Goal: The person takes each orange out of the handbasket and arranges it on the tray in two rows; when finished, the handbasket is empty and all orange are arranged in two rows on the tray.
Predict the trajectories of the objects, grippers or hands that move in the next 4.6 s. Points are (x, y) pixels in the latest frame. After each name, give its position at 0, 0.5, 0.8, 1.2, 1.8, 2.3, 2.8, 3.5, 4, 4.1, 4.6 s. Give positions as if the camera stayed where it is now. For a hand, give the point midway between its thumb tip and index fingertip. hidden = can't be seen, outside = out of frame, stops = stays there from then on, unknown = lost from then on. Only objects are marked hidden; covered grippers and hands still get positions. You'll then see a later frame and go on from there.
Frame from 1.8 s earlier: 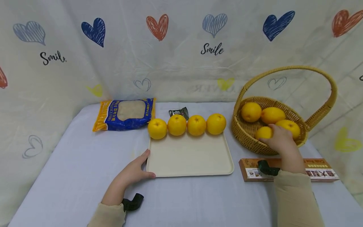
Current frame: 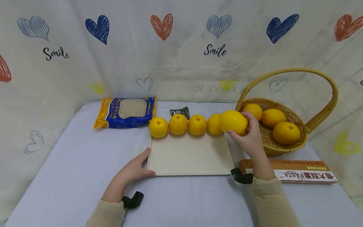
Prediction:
orange: (233, 123) (223, 124) (217, 126) (189, 131) (162, 140) (159, 144) stops
right hand: (241, 121) (233, 122) (225, 122) (195, 130) (168, 139) (164, 141) (164, 141) (167, 141) (204, 121) (218, 118) (281, 116)

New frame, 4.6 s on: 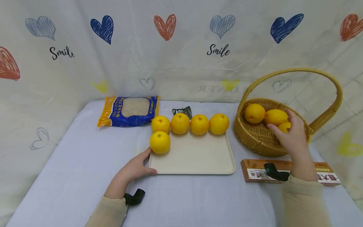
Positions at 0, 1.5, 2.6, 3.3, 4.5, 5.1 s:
orange: (286, 129) (286, 133) (286, 123) (243, 118) (185, 134) (181, 140)
right hand: (284, 116) (296, 129) (294, 120) (252, 117) (191, 131) (186, 138)

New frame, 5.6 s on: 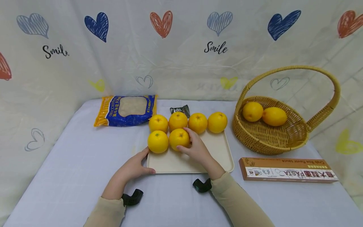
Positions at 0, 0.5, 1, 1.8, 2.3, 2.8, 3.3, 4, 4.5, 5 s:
right hand: (184, 137) (186, 136) (204, 126) (269, 113) (259, 113) (258, 113) stops

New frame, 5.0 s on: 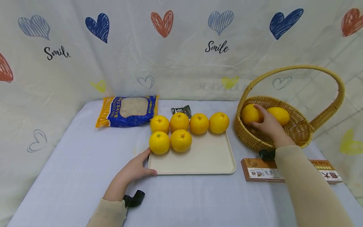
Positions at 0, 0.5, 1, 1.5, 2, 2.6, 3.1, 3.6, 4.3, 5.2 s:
orange: (251, 115) (258, 110) (260, 111) (239, 111) (225, 116) (219, 125) (216, 128) (214, 132) (207, 139) (204, 141)
right hand: (258, 113) (266, 110) (269, 111) (248, 113) (236, 118) (230, 123) (223, 127) (222, 129) (213, 137) (208, 139)

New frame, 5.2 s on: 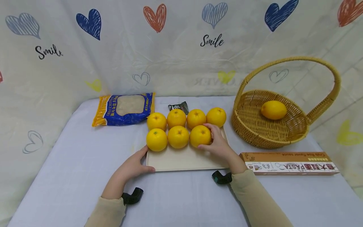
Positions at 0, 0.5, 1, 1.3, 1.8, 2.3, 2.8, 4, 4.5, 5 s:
right hand: (206, 135) (205, 135) (207, 133) (207, 132) (234, 116) (252, 111) (282, 101) (279, 108) stops

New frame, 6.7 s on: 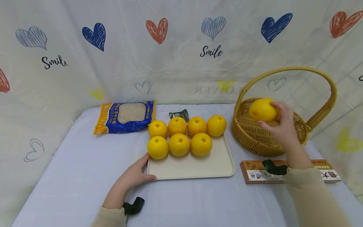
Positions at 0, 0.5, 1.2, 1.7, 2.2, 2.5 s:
orange: (263, 110) (243, 115) (234, 119) (233, 120) (230, 121) (229, 122)
right hand: (270, 112) (250, 118) (241, 122) (240, 120) (236, 123) (235, 124)

